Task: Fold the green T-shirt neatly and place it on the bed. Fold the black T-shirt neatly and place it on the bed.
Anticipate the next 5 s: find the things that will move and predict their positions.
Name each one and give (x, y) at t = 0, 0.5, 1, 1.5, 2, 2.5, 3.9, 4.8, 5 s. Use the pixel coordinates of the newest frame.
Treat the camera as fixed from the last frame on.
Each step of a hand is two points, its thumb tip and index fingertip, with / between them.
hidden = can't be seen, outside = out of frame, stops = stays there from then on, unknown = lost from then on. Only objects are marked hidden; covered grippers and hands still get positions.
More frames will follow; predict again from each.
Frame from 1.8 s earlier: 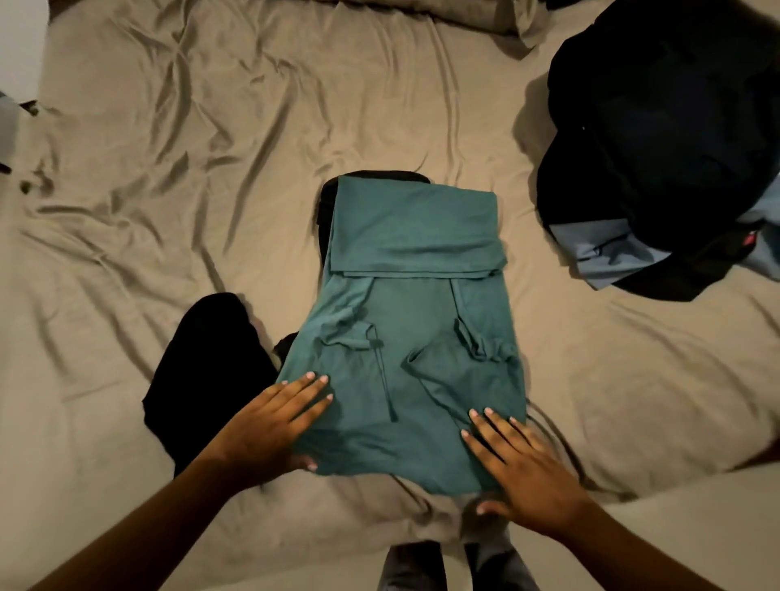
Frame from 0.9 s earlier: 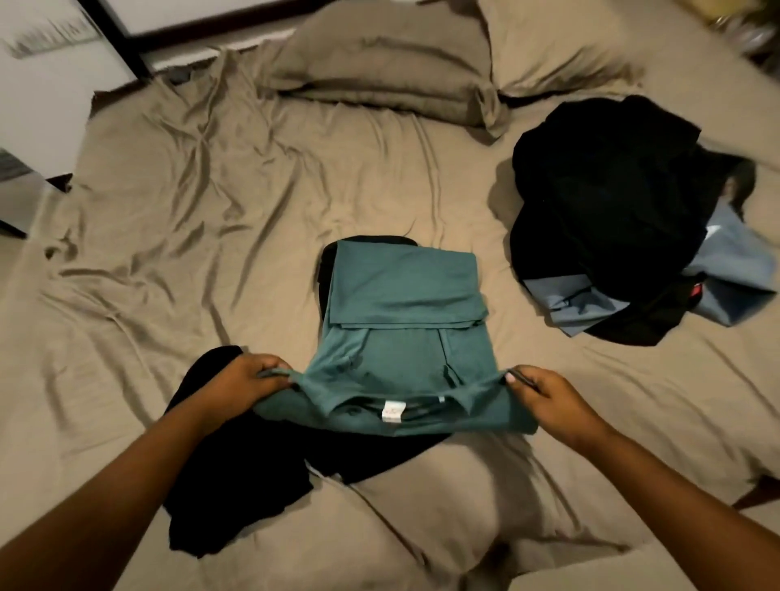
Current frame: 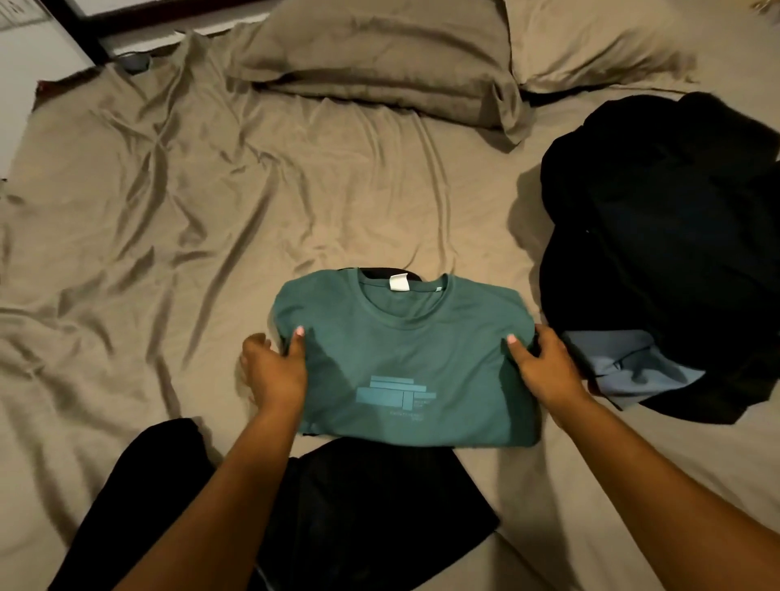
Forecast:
green T-shirt: (407, 359) (394, 354) (388, 378) (416, 557) hidden hidden outside hidden hidden
left hand: (300, 327)/(265, 338) (322, 387)/(327, 405) (307, 406)/(323, 387) (288, 467)/(319, 457) outside/(229, 579) outside outside outside outside
right hand: (506, 335)/(517, 335) (488, 406)/(488, 406) (526, 411)/(518, 375) (556, 467)/(541, 442) outside/(583, 496) outside outside outside outside

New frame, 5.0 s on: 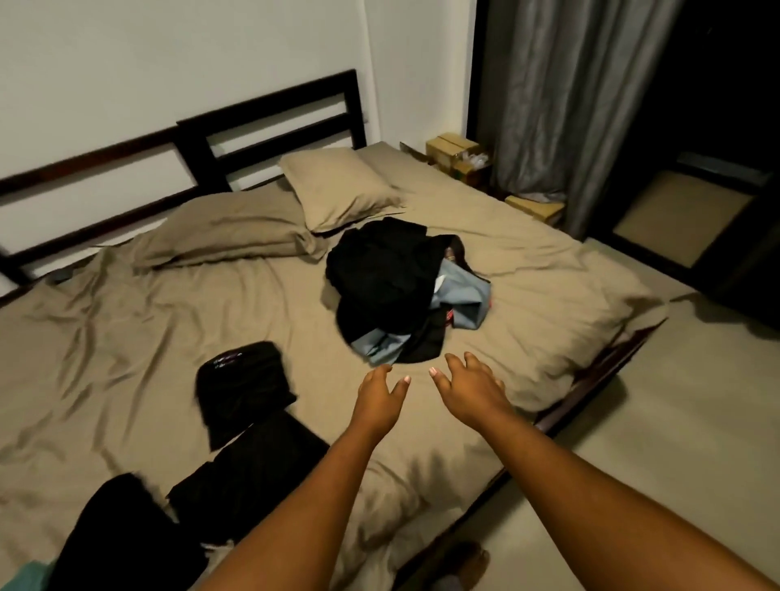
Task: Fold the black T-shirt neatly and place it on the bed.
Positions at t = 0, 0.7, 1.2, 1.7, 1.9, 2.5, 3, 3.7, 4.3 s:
black T-shirt: (385, 271) (385, 279) (410, 287) (449, 345) (464, 358) (477, 341) (397, 310) (359, 278) (366, 308)
left hand: (406, 378)/(389, 369) (369, 297)/(360, 305) (436, 288)/(443, 289) (417, 291)/(441, 303) (467, 302)/(476, 295) (479, 274)/(477, 267) (330, 196)/(345, 183) (164, 122)/(174, 110) (217, 161)/(236, 155)
right hand: (434, 368)/(450, 354) (432, 295)/(440, 289) (428, 270)/(427, 285) (472, 338)/(457, 330) (498, 358)/(473, 344) (510, 274)/(488, 264) (423, 206)/(417, 167) (449, 86)/(446, 92) (388, 137)/(384, 174)

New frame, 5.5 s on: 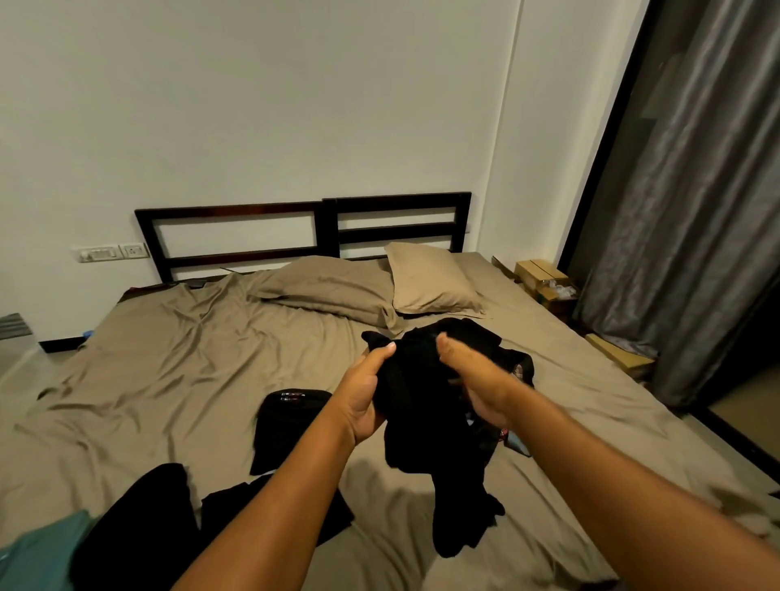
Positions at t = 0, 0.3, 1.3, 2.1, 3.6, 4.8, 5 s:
black T-shirt: (436, 426) (417, 439) (391, 430) (409, 402) (350, 479) (317, 495) (316, 491)
left hand: (400, 347)/(410, 346) (419, 322)/(424, 321) (410, 318)/(396, 335) (329, 345)/(333, 351) (167, 353)/(181, 360) (250, 420)/(240, 422) (243, 434)/(232, 439)
right hand: (426, 348)/(425, 344) (437, 363)/(434, 384) (452, 325)/(467, 315) (443, 285)/(441, 302) (429, 323)/(423, 335) (369, 416)/(379, 406) (375, 419)/(386, 412)

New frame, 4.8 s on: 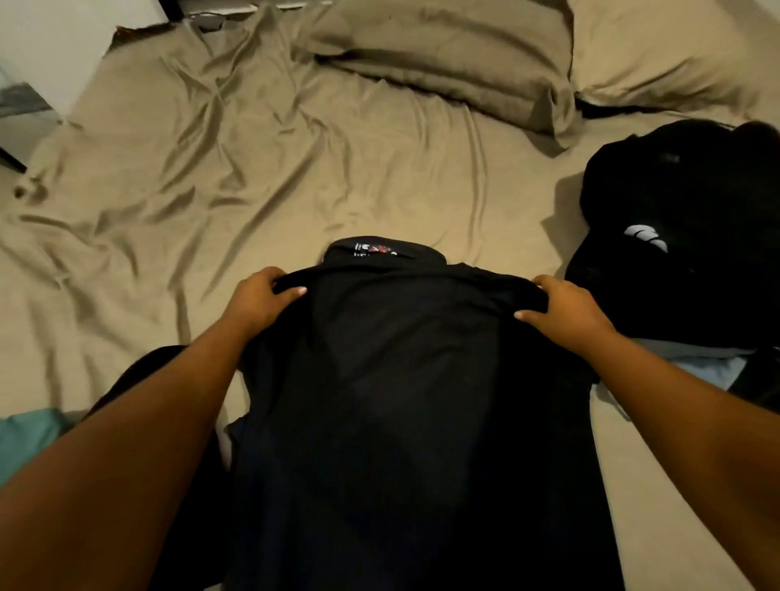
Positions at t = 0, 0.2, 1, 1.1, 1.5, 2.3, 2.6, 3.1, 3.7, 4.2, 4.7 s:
left hand: (303, 288)/(288, 286) (293, 311)/(276, 314) (276, 296)/(268, 304) (271, 288)/(265, 294) (299, 283)/(287, 284) (347, 375)/(380, 323) (327, 355)/(326, 325) (372, 333)/(364, 306) (374, 259)/(377, 243) (352, 454)/(350, 376) (345, 350)/(336, 355)
right hand: (518, 312)/(534, 292) (530, 320)/(547, 306) (558, 305)/(582, 319) (555, 305)/(581, 321) (577, 319)/(593, 323) (464, 410)/(469, 344) (455, 408)/(469, 361) (493, 377)/(483, 335) (474, 295)/(472, 269) (452, 453)/(464, 424) (453, 396)/(459, 402)

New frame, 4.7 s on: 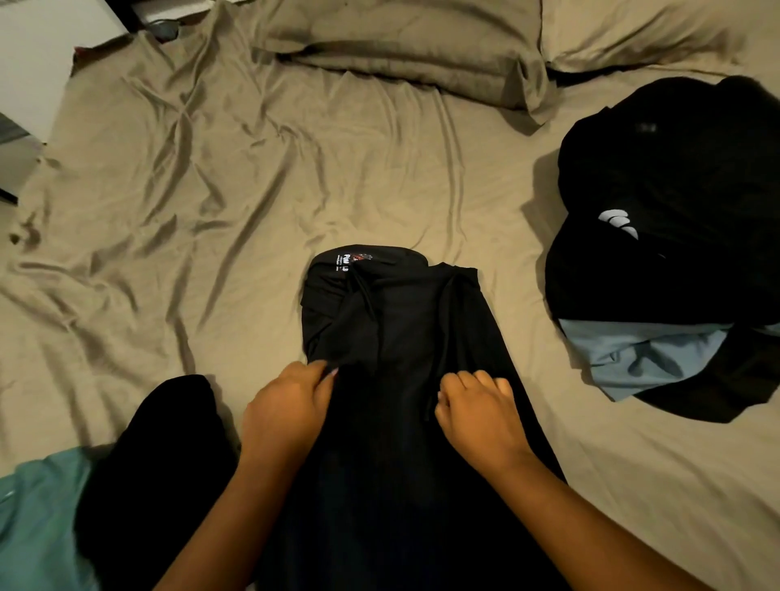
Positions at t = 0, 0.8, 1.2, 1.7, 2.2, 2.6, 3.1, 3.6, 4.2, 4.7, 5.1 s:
black T-shirt: (396, 436) (407, 440) (407, 444) (406, 476) (413, 475) (426, 486) (436, 479) (437, 478) (434, 470) (433, 468) (425, 462)
left hand: (331, 370)/(326, 373) (363, 342)/(364, 306) (369, 313)/(354, 271) (296, 519)/(256, 505) (328, 576)/(329, 522) outside outside (533, 565)/(514, 505) (491, 445)/(494, 452) (479, 445)/(457, 416) outside/(390, 589)
right hand: (441, 398)/(448, 401) (443, 342)/(448, 305) (430, 332)/(437, 278) (475, 476)/(497, 434) (286, 446)/(312, 446) (355, 432)/(354, 428) (405, 503)/(409, 481) (563, 581)/(582, 564) outside outside outside

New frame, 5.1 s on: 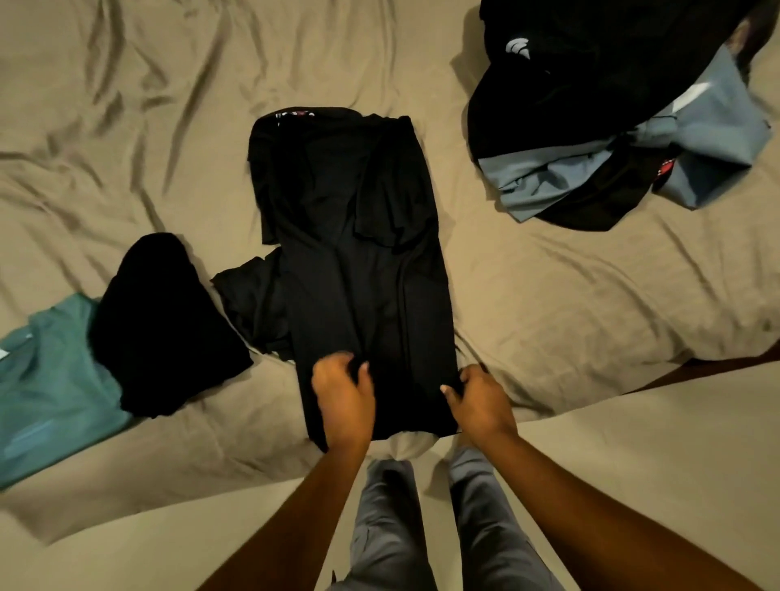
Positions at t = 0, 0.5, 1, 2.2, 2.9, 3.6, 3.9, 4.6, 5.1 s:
black T-shirt: (366, 280) (366, 285) (364, 284) (362, 247) (366, 249) (365, 248) (357, 266) (367, 301) (367, 305)
left hand: (362, 374)/(342, 368) (332, 416)/(315, 424) (305, 352)/(317, 353) (292, 274)/(297, 292) (278, 160)/(253, 156) (293, 141)/(293, 137) (276, 253)/(282, 246) (304, 338)/(293, 336) (307, 332)/(307, 324)
right hand: (443, 385)/(461, 381) (431, 404)/(441, 408) (445, 335)/(438, 339) (434, 254)/(433, 256) (411, 160)/(428, 158) (408, 141)/(404, 133) (443, 252)/(428, 231) (439, 315)/(455, 304) (432, 298)/(437, 297)

